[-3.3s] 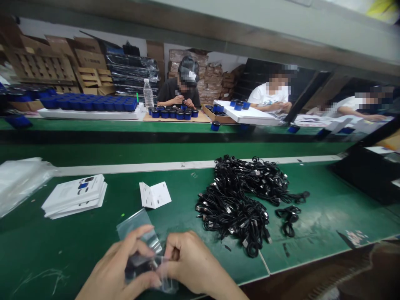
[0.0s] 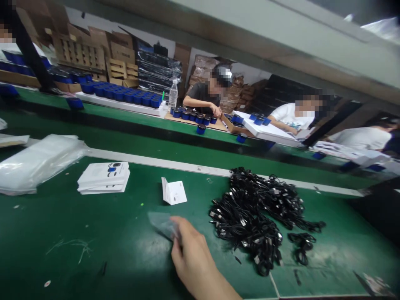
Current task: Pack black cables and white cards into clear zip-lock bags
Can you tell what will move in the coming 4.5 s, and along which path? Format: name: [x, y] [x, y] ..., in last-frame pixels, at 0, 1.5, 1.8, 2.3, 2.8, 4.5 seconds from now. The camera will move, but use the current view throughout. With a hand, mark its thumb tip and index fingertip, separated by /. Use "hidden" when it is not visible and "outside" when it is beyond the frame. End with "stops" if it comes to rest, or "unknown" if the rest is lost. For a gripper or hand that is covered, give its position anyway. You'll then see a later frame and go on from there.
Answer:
clear zip-lock bag: [164, 225] [184, 262] [173, 261] [173, 248] [176, 240] [155, 233]
right hand: [175, 242]/[168, 222] [185, 255]/[190, 222] [181, 258]/[183, 268] [175, 262]/[170, 279] [170, 264]/[171, 279] [160, 183]/[167, 181]

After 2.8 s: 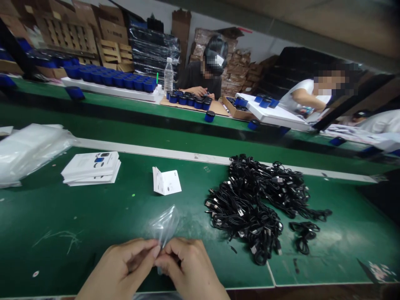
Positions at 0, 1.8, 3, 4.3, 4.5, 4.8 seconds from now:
clear zip-lock bag: [164, 233] [143, 226] [141, 209] hidden hidden [145, 228]
folded white instruction card: [166, 182] [160, 182] [148, 250] hidden hidden [142, 226]
coiled black cable: hidden hidden hidden [232, 204] [239, 201] [170, 243]
left hand: [161, 249]/[164, 249] [140, 232]/[128, 251] [134, 220]/[133, 229] unknown
right hand: [158, 257]/[158, 273] [150, 173]/[159, 171] [159, 257]/[153, 267] [220, 204]/[224, 200] [236, 201]/[239, 201] [186, 247]/[181, 246]

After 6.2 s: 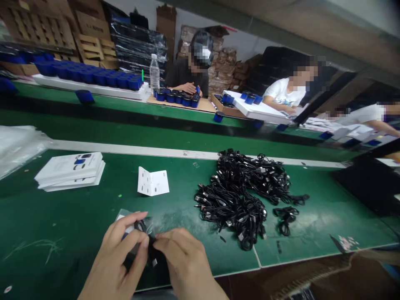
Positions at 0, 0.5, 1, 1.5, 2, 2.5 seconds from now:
clear zip-lock bag: [134, 235] [135, 234] [142, 243] [142, 257] [143, 259] [158, 254]
folded white instruction card: [130, 233] [131, 232] [138, 242] [140, 262] [143, 264] [154, 268]
coiled black cable: [147, 239] [139, 235] [142, 247] [141, 255] [142, 260] [158, 256]
left hand: [144, 240]/[146, 250] [146, 242]/[150, 249] [153, 252]/[157, 248] [153, 237]/[152, 232] [147, 229]/[138, 252] [153, 236]/[155, 249]
right hand: [163, 244]/[149, 245] [158, 242]/[156, 231] [157, 241]/[153, 250] [163, 242]/[165, 244] [169, 234]/[169, 246] [156, 241]/[155, 246]

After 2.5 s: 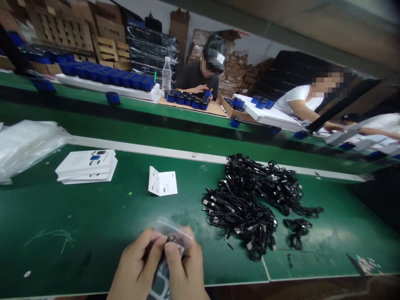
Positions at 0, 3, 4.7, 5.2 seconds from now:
small bunch of white printed cards: hidden [72, 165] [83, 163] [83, 161]
left hand: [164, 235]/[165, 249] [68, 274]/[84, 269] [85, 169]/[87, 164] [72, 166]/[85, 156]

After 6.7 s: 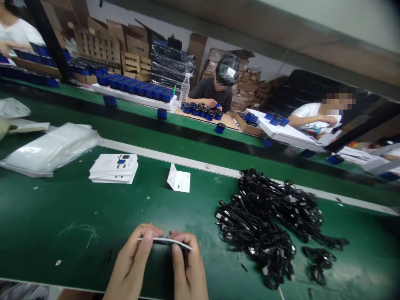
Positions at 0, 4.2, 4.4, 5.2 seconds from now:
small bunch of white printed cards: [164, 241] hidden [179, 263] [191, 259]

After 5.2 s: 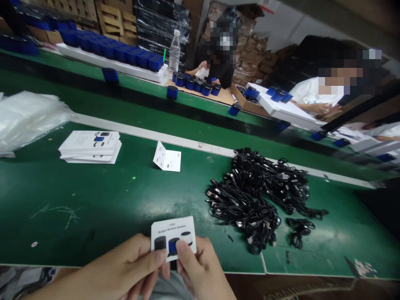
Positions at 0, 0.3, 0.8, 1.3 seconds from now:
small bunch of white printed cards: [173, 238] [173, 239] [164, 257] [169, 246]
left hand: [168, 247]/[160, 277] [172, 250]/[155, 277] [165, 266]/[152, 286] [164, 250]/[158, 273]
right hand: [177, 239]/[180, 272] [178, 244]/[173, 271] [170, 257]/[168, 291] [178, 244]/[174, 268]

